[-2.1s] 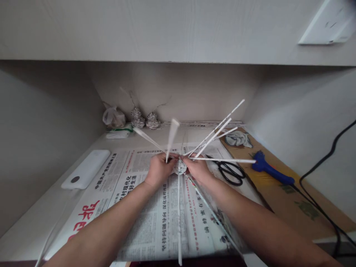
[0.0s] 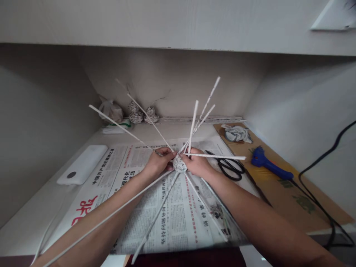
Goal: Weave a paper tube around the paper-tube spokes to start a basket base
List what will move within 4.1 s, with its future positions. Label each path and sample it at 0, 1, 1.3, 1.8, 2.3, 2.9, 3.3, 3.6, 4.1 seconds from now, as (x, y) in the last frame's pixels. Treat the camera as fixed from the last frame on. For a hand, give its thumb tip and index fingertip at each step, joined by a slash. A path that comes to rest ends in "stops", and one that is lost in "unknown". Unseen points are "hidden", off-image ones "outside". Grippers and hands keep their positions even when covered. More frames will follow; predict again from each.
woven paper-tube basket base with spokes: (180, 164) (180, 164) (180, 164) (180, 164) (180, 165) (177, 163) (178, 163) (179, 166) (164, 145)
left hand: (180, 152)/(175, 156) (180, 158)/(176, 158) (178, 157)/(175, 157) (179, 156)/(176, 155) (181, 159)/(174, 158) (178, 154)/(171, 156) (178, 155)/(174, 156) (180, 158)/(176, 157) (164, 142)/(161, 144)
right hand: (180, 154)/(180, 157) (180, 153)/(181, 156) (179, 154)/(180, 157) (180, 155)/(180, 158) (178, 155)/(180, 158) (176, 155)/(176, 153) (179, 153)/(177, 151) (177, 152)/(178, 149) (185, 151)/(181, 146)

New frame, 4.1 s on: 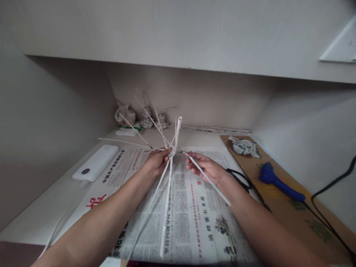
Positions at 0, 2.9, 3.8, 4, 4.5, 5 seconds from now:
woven paper-tube basket base with spokes: (173, 151) (190, 169) (188, 168) (188, 167) (189, 170) (187, 170)
left hand: (173, 149)/(170, 150) (190, 158)/(188, 157) (189, 158)/(187, 159) (188, 159)/(185, 158) (188, 160)/(186, 158) (189, 161)/(186, 156)

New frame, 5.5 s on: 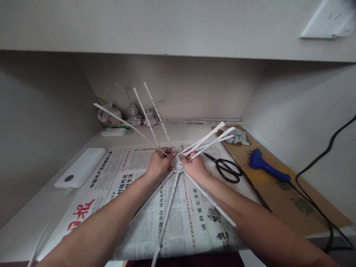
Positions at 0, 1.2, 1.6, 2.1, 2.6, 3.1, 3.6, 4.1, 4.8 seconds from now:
woven paper-tube basket base with spokes: (178, 163) (178, 162) (179, 163) (182, 161) (182, 162) (178, 158) (177, 160) (178, 162) (171, 145)
left hand: (178, 153)/(175, 155) (177, 150)/(175, 150) (180, 154)/(175, 152) (169, 162)/(170, 156) (184, 152)/(180, 152) (179, 151)/(175, 152) (177, 153)/(175, 150) (179, 156)/(175, 152) (166, 143)/(165, 141)
right hand: (180, 155)/(181, 159) (179, 153)/(180, 155) (179, 153)/(180, 157) (179, 153)/(182, 156) (181, 153)/(180, 155) (180, 153)/(182, 155) (179, 154)/(181, 153) (179, 153)/(179, 153) (179, 151)/(173, 152)

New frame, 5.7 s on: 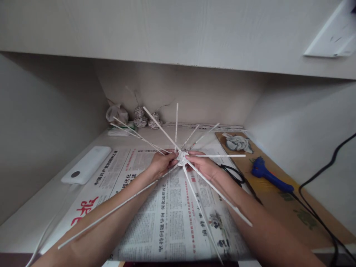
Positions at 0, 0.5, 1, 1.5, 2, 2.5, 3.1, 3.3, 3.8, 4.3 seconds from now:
woven paper-tube basket base with spokes: (182, 158) (186, 164) (185, 165) (187, 164) (186, 165) (185, 163) (186, 163) (186, 163) (186, 161) (188, 160)
left hand: (181, 154)/(178, 151) (185, 158)/(182, 155) (184, 155)/(180, 155) (184, 154)/(181, 154) (182, 157)/(184, 155) (182, 153)/(182, 157) (185, 156)/(181, 156) (185, 155)/(180, 155) (182, 152)/(181, 155) (182, 163)/(183, 155)

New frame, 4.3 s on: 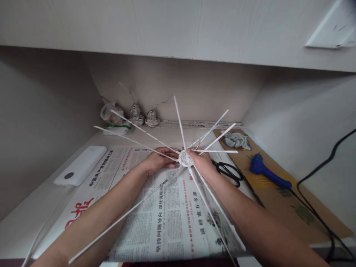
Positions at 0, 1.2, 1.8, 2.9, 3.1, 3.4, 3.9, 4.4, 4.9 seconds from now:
woven paper-tube basket base with spokes: (186, 158) (182, 165) (178, 165) (179, 164) (174, 159) (170, 151) (175, 157) (180, 159) (182, 161)
left hand: (179, 162)/(181, 154) (183, 156)/(178, 156) (182, 158)/(174, 156) (180, 155)/(175, 155) (175, 152)/(171, 151) (169, 147)/(168, 147) (176, 149)/(172, 152) (180, 153)/(177, 153) (180, 152)/(178, 152)
right hand: (187, 149)/(187, 151) (182, 151)/(184, 157) (177, 158)/(178, 153) (184, 151)/(185, 152) (182, 149)/(182, 155) (183, 153)/(176, 151) (178, 152)/(178, 151) (182, 152)/(183, 151) (184, 149)/(187, 152)

